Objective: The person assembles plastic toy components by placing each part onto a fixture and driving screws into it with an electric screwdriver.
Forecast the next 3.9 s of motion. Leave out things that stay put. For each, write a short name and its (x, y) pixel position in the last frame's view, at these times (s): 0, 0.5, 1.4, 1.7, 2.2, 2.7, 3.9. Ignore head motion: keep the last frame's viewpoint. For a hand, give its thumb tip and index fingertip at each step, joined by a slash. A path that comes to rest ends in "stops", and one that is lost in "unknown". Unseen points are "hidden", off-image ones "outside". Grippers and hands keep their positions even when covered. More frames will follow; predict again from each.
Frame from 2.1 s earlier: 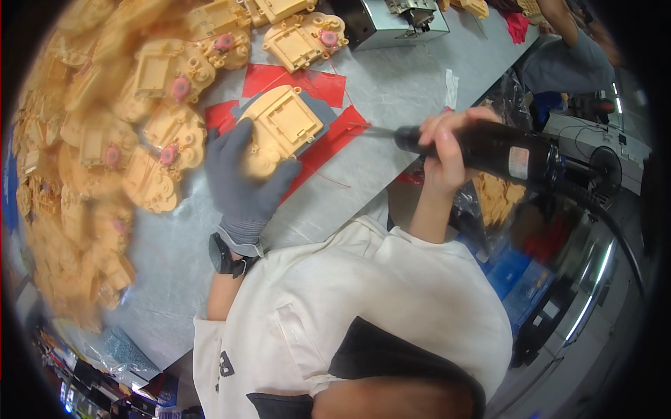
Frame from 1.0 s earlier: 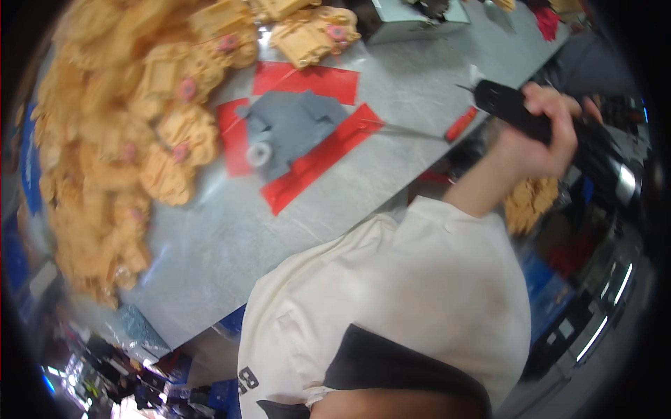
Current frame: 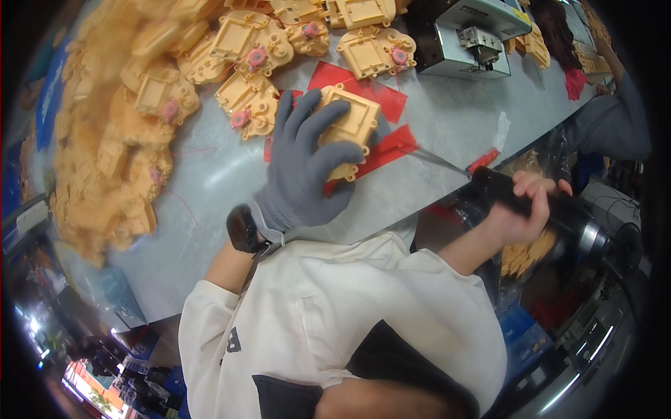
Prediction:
black electric screwdriver: (545, 207) (534, 206) (586, 139) (563, 46) (598, 95) (572, 87) (567, 47)
left hand: (340, 179)/(352, 156) (332, 165)/(346, 129) (359, 170)/(362, 103) (343, 159)/(318, 101) (353, 166)/(318, 104) (349, 161)/(316, 102) (342, 167)/(309, 106)
right hand: (542, 194)/(561, 174) (534, 192)/(552, 173) (574, 110)/(598, 98) (549, 15)/(565, 14) (567, 54)/(594, 47) (537, 52)/(559, 45) (547, 27)/(561, 23)

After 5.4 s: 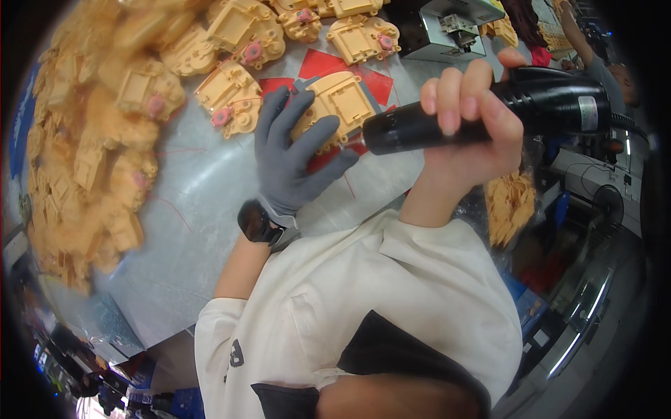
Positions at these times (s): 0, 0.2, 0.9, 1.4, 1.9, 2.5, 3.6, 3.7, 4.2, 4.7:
black electric screwdriver: (495, 113) (479, 99) (476, 107) (466, 117) (477, 97) (470, 93) (456, 116) (456, 115) (460, 109) (451, 110)
left hand: (345, 153)/(333, 121) (340, 149)/(331, 126) (337, 145)/(331, 129) (349, 146)/(327, 101) (340, 142)/(309, 102) (343, 142)/(307, 97) (338, 145)/(317, 100) (338, 146)/(318, 101) (337, 145)/(323, 109) (325, 147)/(322, 107)
right hand: (497, 110)/(511, 42) (476, 93)/(486, 27) (468, 99)/(486, 27) (429, 121)/(448, 31) (449, 78)/(476, 23) (446, 80)/(467, 17) (431, 123)/(450, 45) (429, 121)/(449, 44) (432, 116)/(448, 40) (419, 119)/(434, 38)

